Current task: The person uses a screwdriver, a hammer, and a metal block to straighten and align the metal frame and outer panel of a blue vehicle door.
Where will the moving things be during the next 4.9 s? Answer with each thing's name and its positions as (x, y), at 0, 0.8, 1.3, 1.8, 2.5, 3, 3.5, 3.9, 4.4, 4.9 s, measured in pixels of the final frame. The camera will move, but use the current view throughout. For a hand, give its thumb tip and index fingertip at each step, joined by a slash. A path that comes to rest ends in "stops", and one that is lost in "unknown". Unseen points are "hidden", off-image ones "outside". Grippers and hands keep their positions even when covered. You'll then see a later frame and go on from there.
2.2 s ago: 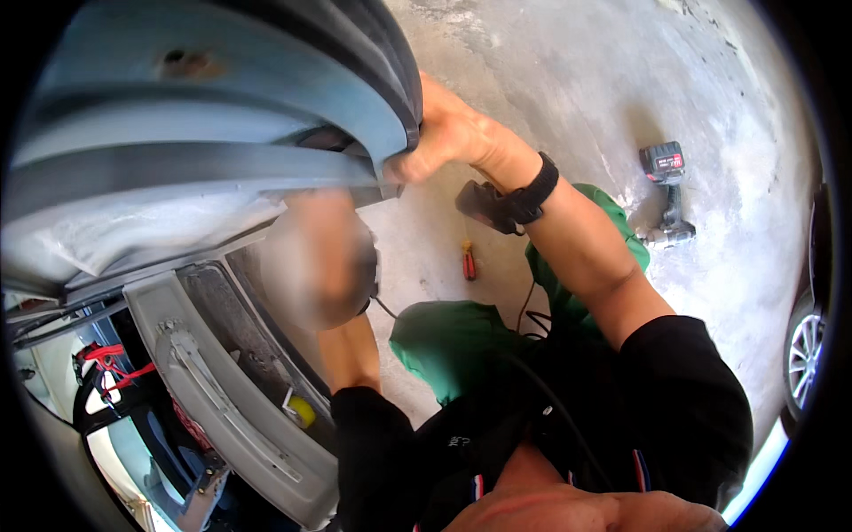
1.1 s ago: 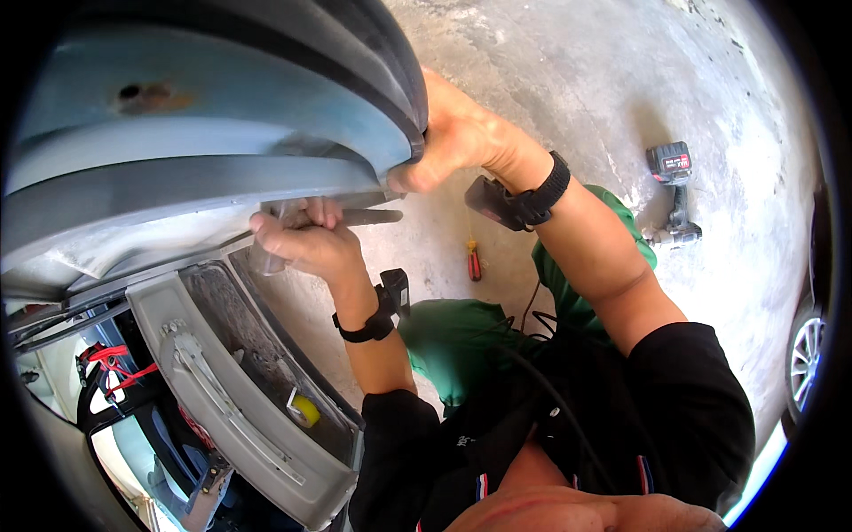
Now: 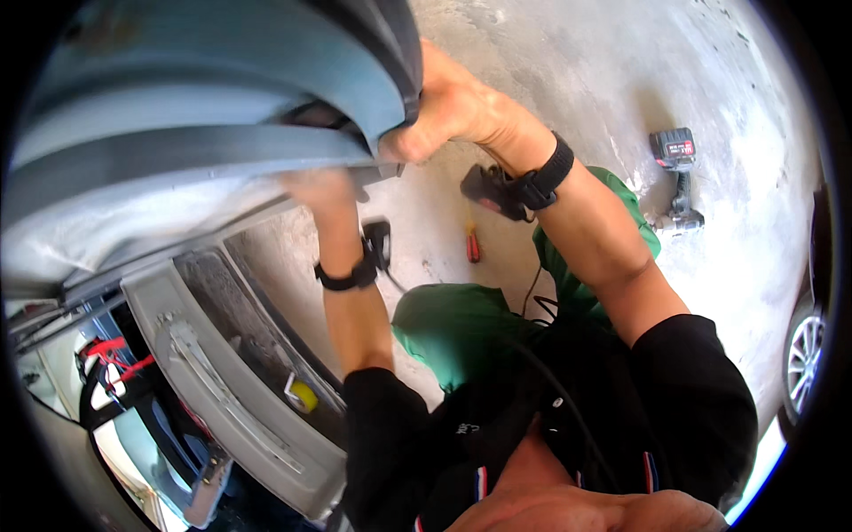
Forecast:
metal hammer: (339, 184) (303, 203) (345, 181) (293, 181) (325, 173) (310, 193) (310, 180) (307, 164) (310, 171) (281, 196)
blue vehicle door: (213, 133) (222, 126) (212, 114) (213, 114) (221, 117) (217, 112) (219, 112) (220, 103) (216, 110) (221, 118)
left hand: (290, 135)/(268, 131) (231, 192)/(251, 171) (288, 130)/(286, 128) (234, 161)/(264, 138) (257, 146)/(291, 129) (345, 153)/(311, 145) (327, 129)/(290, 120) (320, 122)/(287, 112) (313, 116)/(285, 112) (293, 131)/(265, 134)
right hand: (387, 148)/(331, 63) (396, 149)/(337, 59) (393, 127)/(347, 44) (393, 114)/(341, 34) (390, 126)/(342, 45) (391, 132)/(337, 50) (380, 135)/(333, 47) (390, 115)/(339, 45) (392, 115)/(346, 40) (383, 133)/(337, 44)

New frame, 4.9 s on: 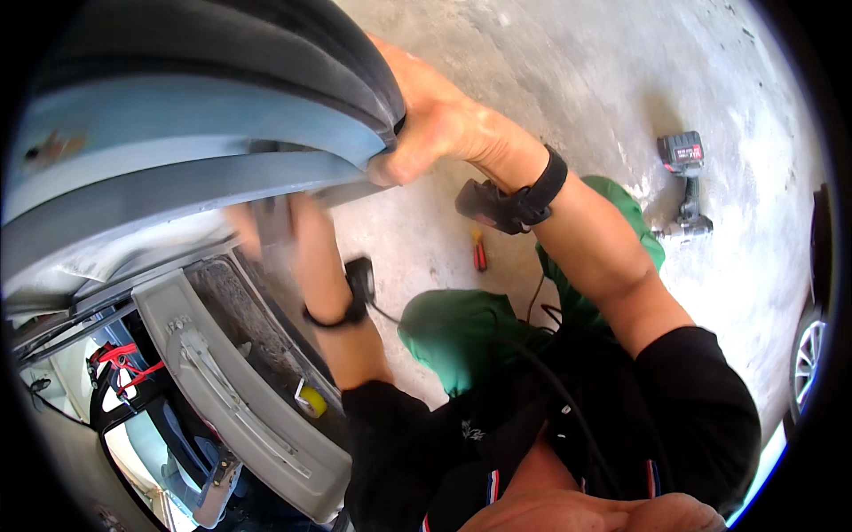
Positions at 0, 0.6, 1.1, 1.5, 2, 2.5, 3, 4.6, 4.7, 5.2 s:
metal hammer: (276, 226) (280, 235) (257, 202) (258, 213) (256, 243) (263, 214) (261, 208) (361, 234) (354, 228) (348, 242)
blue vehicle door: (206, 160) (214, 143) (205, 150) (210, 157) (209, 141) (199, 168) (202, 157) (380, 41) (377, 49) (312, 107)
left hand: (283, 160)/(256, 164) (292, 157)/(264, 149) (263, 151)/(238, 146) (265, 150)/(246, 146) (273, 195)/(251, 202) (265, 165)/(242, 161) (276, 171)/(262, 172) (384, 237)/(375, 224) (384, 238)/(367, 230) (379, 229)/(364, 230)
right hand: (371, 165)/(318, 71) (374, 155)/(330, 60) (366, 146)/(324, 61) (373, 152)/(316, 53) (375, 152)/(317, 66) (349, 163)/(306, 80) (393, 136)/(334, 65) (575, 46)/(585, 41) (569, 51)/(579, 51) (497, 59)/(493, 87)

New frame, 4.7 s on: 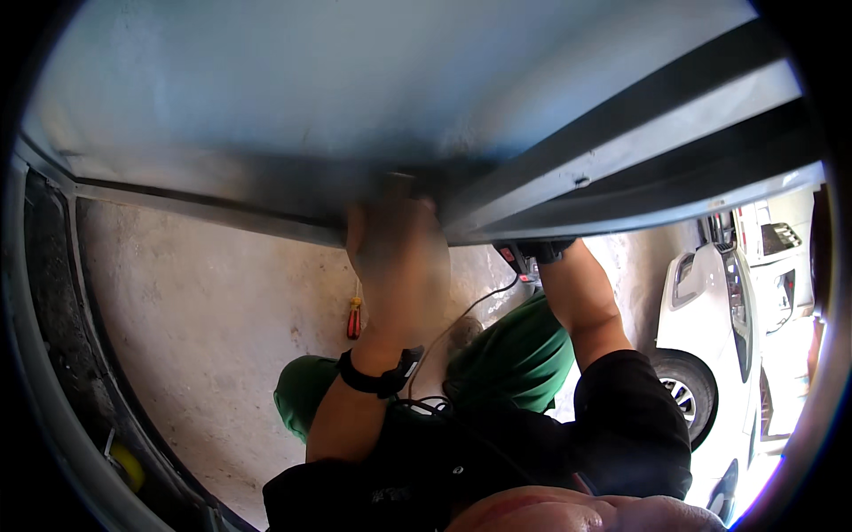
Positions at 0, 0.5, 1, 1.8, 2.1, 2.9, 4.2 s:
metal hammer: (393, 206) (479, 204) (558, 228) (385, 391) (391, 387) (390, 390) (360, 261)
blue vehicle door: (373, 100) (364, 96) outside (366, 451) (398, 495) outside (183, 531)
left hand: (428, 224)/(414, 211) (447, 210)/(438, 204) (383, 195)/(366, 183) (328, 441)/(311, 442) (305, 419)/(290, 418) (300, 412)/(286, 412) outside
right hand: (509, 175)/(511, 178) (517, 155)/(501, 169) (484, 125)/(449, 156) (330, 251)/(341, 254) (363, 313)/(358, 297) (338, 367)/(326, 340) (316, 335)/(330, 345)

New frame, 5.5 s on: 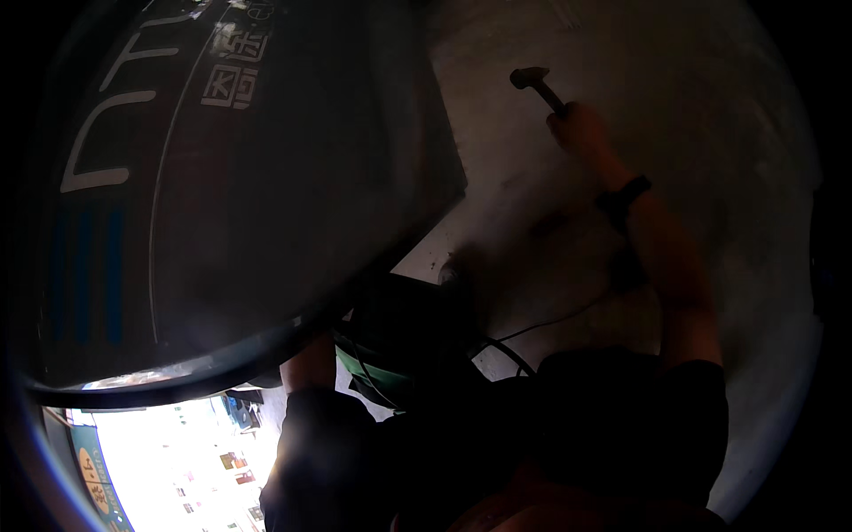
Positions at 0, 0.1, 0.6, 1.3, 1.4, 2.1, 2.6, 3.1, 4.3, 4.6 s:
metal hammer: (546, 93) (581, 109) (590, 161) (570, 217) stops
blue vehicle door: (246, 186) (249, 169) (252, 152) outside outside (512, 3) outside outside outside outside
dark metal block: (626, 270) (626, 270) (626, 270) (626, 270) (623, 268) (615, 252) (539, 183) (537, 103) (530, 8) (484, 12)
left hand: (288, 270)/(276, 251) (287, 254)/(284, 235) (302, 177)/(326, 153) (498, 86)/(526, 33) (517, 87)/(542, 32) (529, 89)/(552, 52) (449, 59)/(475, 38) (494, 143)/(467, 29) (522, 31)/outside (472, 24)/outside
right hand: (557, 118)/(567, 123) (583, 135)/(592, 137) (610, 176)/(613, 171) (610, 259)/(615, 227) (618, 281)/(624, 240) (595, 260)/(625, 228) (496, 170)/(513, 150) (481, 57)/(500, 64) (570, 241)/(603, 134) (501, 163)/(523, 125)

